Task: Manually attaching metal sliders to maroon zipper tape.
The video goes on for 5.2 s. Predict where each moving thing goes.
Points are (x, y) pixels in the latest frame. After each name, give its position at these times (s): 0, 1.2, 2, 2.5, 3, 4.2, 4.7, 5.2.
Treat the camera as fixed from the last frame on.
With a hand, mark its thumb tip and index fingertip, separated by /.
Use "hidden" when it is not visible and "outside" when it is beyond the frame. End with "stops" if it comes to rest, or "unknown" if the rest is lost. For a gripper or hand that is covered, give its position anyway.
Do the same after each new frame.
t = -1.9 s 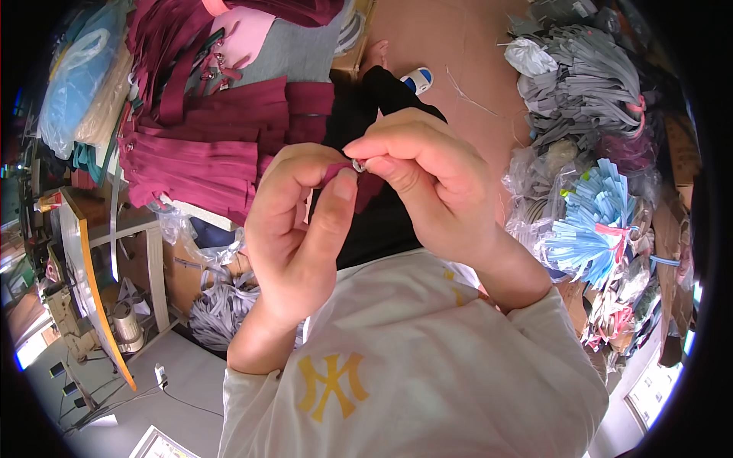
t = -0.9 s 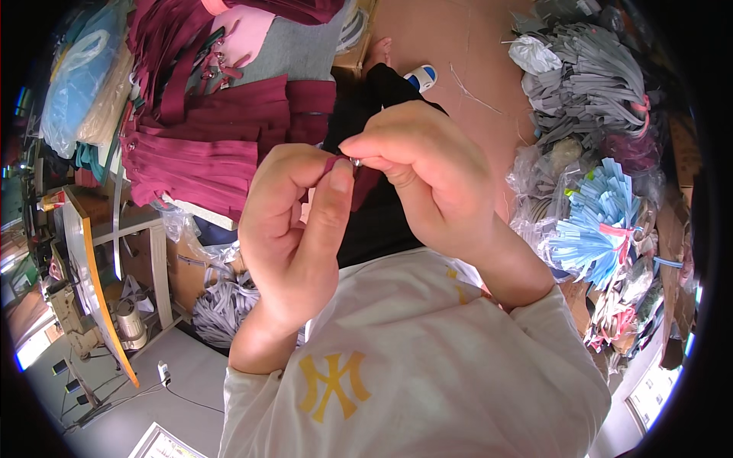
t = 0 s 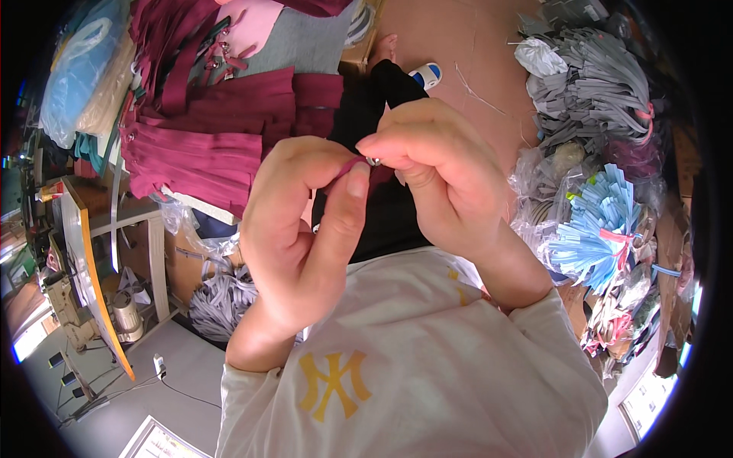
maroon zipper tape: (369, 173) (380, 203) (369, 212) (360, 223) (369, 206) (363, 172) (364, 172) (360, 182)
metal slider with maroon pull: (373, 160) (385, 175) (375, 184) (362, 181) (370, 180) (370, 201) (375, 210) (370, 211)
left hand: (356, 178)/(354, 172) (363, 195)/(355, 181) (353, 202)/(352, 185) (338, 195)/(337, 177) (346, 200)/(341, 177) (348, 211)/(336, 194) (356, 224)/(345, 196) (362, 222)/(352, 211)
right hand: (391, 153)/(373, 144) (393, 170)/(385, 160) (377, 172)/(368, 163) (373, 168)/(367, 158) (372, 187)/(384, 156) (379, 226)/(390, 186) (387, 216)/(390, 186) (383, 217)/(391, 202)

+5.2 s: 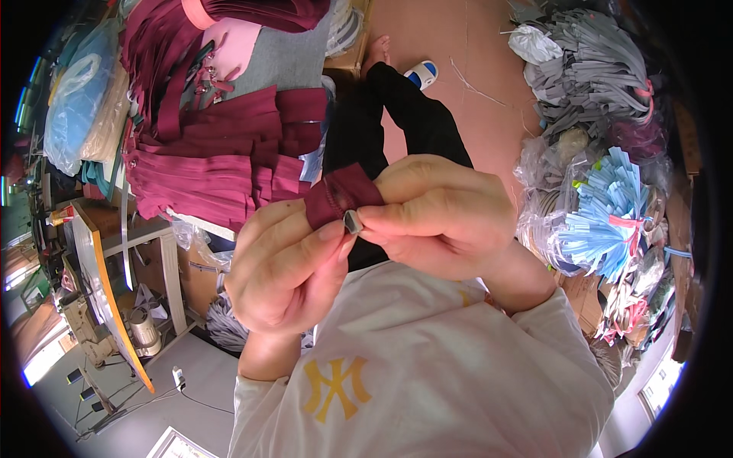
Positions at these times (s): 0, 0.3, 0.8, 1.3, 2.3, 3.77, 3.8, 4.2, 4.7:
maroon zipper tape: (341, 195) (340, 187) (334, 168) (345, 163) (341, 200) (314, 156) (301, 154) (167, 172) (214, 166)
metal slider with maroon pull: (353, 222) (347, 205) (337, 190) (347, 179) hidden (333, 187) (324, 184) hidden hidden
left hand: (348, 233)/(333, 225) (339, 218)/(325, 210) (332, 213)/(311, 195) (337, 205)/(320, 191) (287, 147)/(297, 144) (200, 123)/(225, 121) (191, 129)/(218, 125) (68, 170)/(78, 163) (136, 160)/(122, 152)
right hand: (368, 227)/(369, 213) (371, 214)/(375, 203) (367, 202)/(362, 190) (380, 187)/(371, 170) (338, 178)/(342, 165) (329, 190)/(338, 194) (325, 193)/(333, 196) (176, 204)/(236, 171) (242, 52)/(238, 48)

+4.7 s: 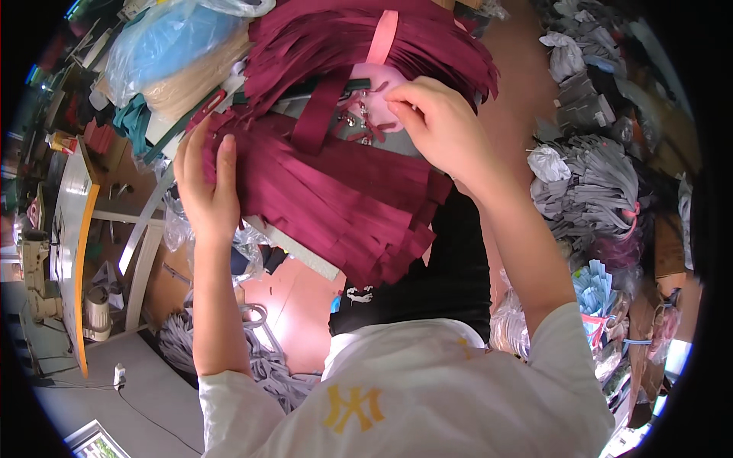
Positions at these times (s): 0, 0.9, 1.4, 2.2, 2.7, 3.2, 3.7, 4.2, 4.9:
maroon zipper tape: hidden hidden hidden hidden (285, 157) (303, 232) (384, 240) (445, 278) (488, 281)
metal slider with maroon pull: hidden hidden hidden hidden hidden hidden (373, 91) (475, 217) (518, 244)
left hand: (229, 140)/(211, 121) (196, 189)/(201, 174) (261, 211)/(252, 194) (272, 213)/(265, 203) (205, 221)/(273, 144) (282, 242)/(302, 208) (382, 269)/(379, 240) (448, 288)/(445, 265) (477, 264)/(480, 260)
right hand: (399, 110)/(395, 102) (410, 45)/(401, 18) (334, 95)/(321, 87) outside (357, 243)/(361, 212) (369, 131)/(376, 121) (381, 95)/(387, 99) (466, 264)/(460, 246) (494, 266)/(493, 258)

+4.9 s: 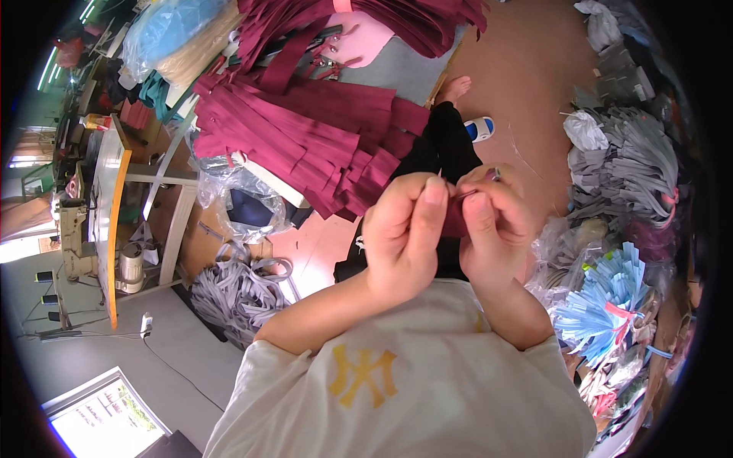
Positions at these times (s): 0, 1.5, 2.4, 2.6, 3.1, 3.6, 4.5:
maroon zipper tape: (454, 215) (429, 196) (438, 213) (442, 216) (442, 222) (439, 213) (443, 208)
metal slider with maroon pull: (494, 175) hidden (491, 191) (489, 196) (473, 195) (456, 203) (459, 190)
left hand: (432, 191)/(441, 189) (416, 183)/(420, 182) (441, 209)/(436, 203) (438, 209)/(435, 198) (441, 217)/(435, 202) (448, 220)/(444, 207) (434, 203)/(433, 191)
right hand: (463, 200)/(462, 190) (464, 195)/(459, 176) (502, 197)/(492, 180) (499, 196)/(486, 183) (489, 191)/(472, 186) (469, 203)/(457, 200) (457, 205)/(457, 184)

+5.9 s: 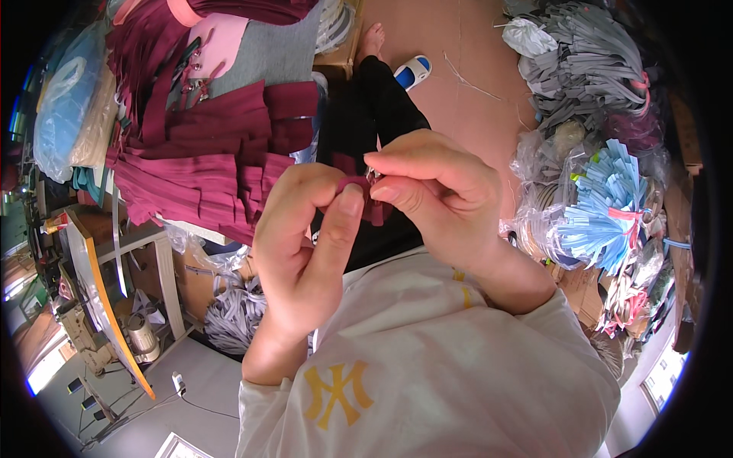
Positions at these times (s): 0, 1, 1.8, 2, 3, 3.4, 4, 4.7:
maroon zipper tape: (366, 200) (375, 212) (370, 215) (365, 217) (360, 173) (361, 208) (371, 214) (352, 181)
metal slider with maroon pull: (372, 175) (380, 178) (374, 186) (369, 187) (346, 186) (347, 184) (358, 189) (368, 210)
left hand: (355, 197)/(350, 193) (365, 203)/(360, 195) (362, 200)/(356, 196) (352, 197)/(344, 194) (328, 188)/(326, 164) (339, 196)/(333, 163) (347, 198)/(344, 176) (349, 216)/(340, 199)
right hand: (377, 193)/(373, 161) (382, 194)/(380, 165) (381, 194)/(369, 171) (372, 200)/(368, 173) (372, 198)/(373, 179) (375, 188)/(374, 180) (371, 173)/(371, 179) (382, 218)/(384, 190)

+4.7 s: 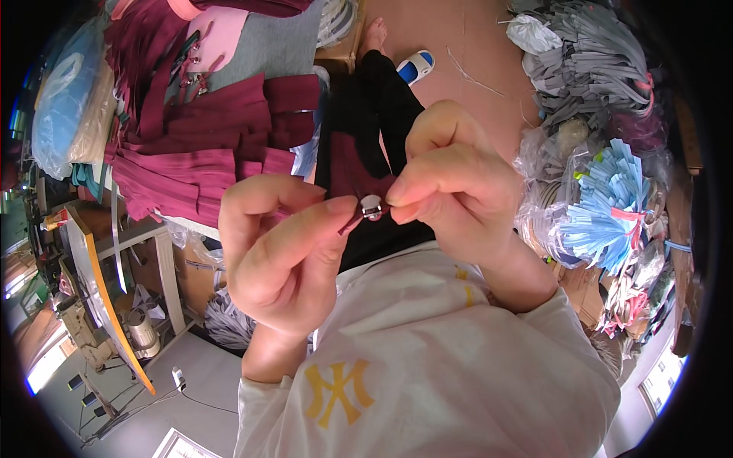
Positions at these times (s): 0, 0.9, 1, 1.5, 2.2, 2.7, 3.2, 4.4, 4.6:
maroon zipper tape: (355, 177) (372, 200) (368, 212) (364, 201) (340, 184) (338, 187) (328, 179) (322, 181) (319, 182)
metal slider with maroon pull: (371, 207) (354, 177) (356, 177) (376, 153) (370, 153) (366, 150) (359, 155) (356, 148) (353, 147)
left hand: (351, 213)/(342, 195) (340, 195)/(312, 144) (338, 195)/(314, 147) (360, 198)/(355, 181) (349, 185)/(341, 178) (354, 185)/(344, 181) (345, 179)/(336, 171) (347, 181)/(343, 176) (345, 180)/(337, 173)
right hand: (385, 216)/(388, 187) (378, 192)/(358, 156) (371, 189)/(362, 163) (387, 152)/(369, 141) (383, 147)/(357, 143) (383, 140)/(352, 142) (378, 149)/(350, 146) (380, 142)/(346, 137) (375, 139)/(340, 139)

